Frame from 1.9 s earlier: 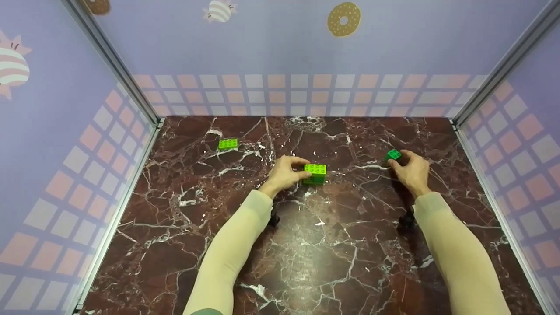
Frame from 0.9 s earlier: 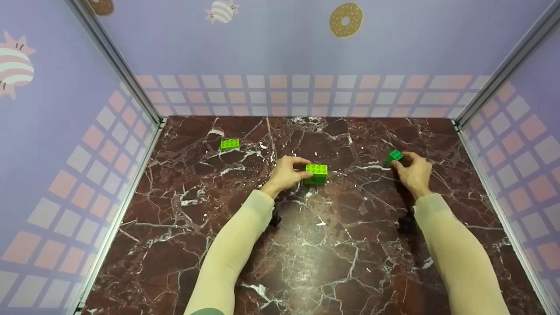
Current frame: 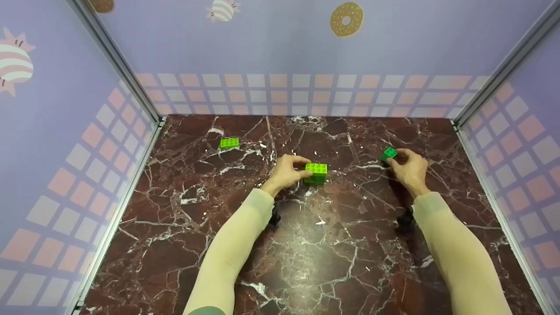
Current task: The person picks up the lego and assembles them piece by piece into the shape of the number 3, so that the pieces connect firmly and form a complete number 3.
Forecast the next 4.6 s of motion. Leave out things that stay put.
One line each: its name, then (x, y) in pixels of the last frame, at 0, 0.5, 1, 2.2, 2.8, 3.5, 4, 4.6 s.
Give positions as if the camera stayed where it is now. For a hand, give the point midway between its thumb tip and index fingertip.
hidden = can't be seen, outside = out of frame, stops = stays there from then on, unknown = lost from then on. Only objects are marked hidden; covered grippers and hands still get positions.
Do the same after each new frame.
dark green square lego block: (388, 155) (380, 154) (369, 156) (343, 155) (334, 158) (324, 161) stops
right hand: (389, 151) (380, 150) (368, 152) (343, 152) (333, 155) (324, 158) stops

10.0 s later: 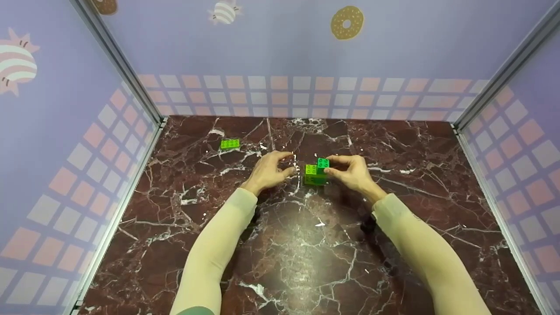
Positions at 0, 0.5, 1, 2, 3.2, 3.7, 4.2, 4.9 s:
left hand: (289, 158) (281, 156) (267, 154) (236, 142) (229, 137) (231, 141) (232, 142) (237, 143)

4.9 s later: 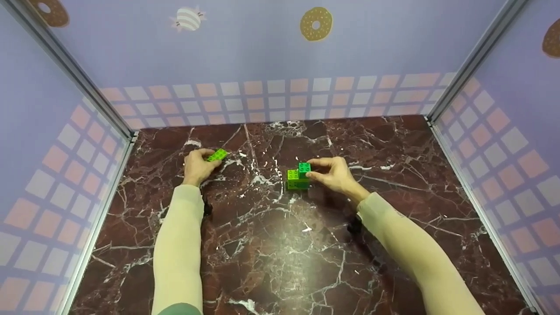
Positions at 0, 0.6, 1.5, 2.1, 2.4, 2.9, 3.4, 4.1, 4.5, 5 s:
flat lime green lego plate: (218, 156) (229, 153) (244, 151) (259, 150) (268, 150) (285, 154) (297, 159) (299, 164) stops
left hand: (215, 153) (226, 151) (241, 148) (255, 148) (264, 148) (281, 152) (293, 157) (295, 161) stops

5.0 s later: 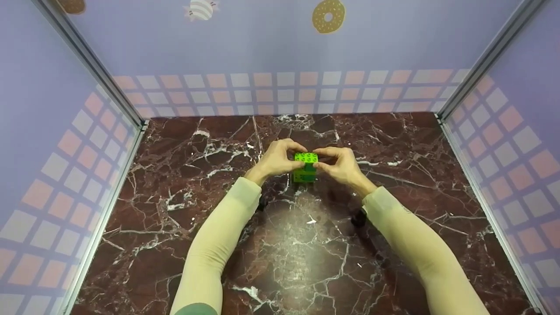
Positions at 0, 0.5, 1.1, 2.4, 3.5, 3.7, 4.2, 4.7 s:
dark green square lego block: (310, 166) (310, 166) (310, 166) (310, 167) (311, 161) (312, 159) (311, 155) (311, 153)
flat lime green lego plate: (306, 158) (306, 158) (306, 158) (306, 159) (305, 150) (306, 148) stops
left hand: (301, 155) (301, 156) (301, 155) (293, 163) (293, 160) stops

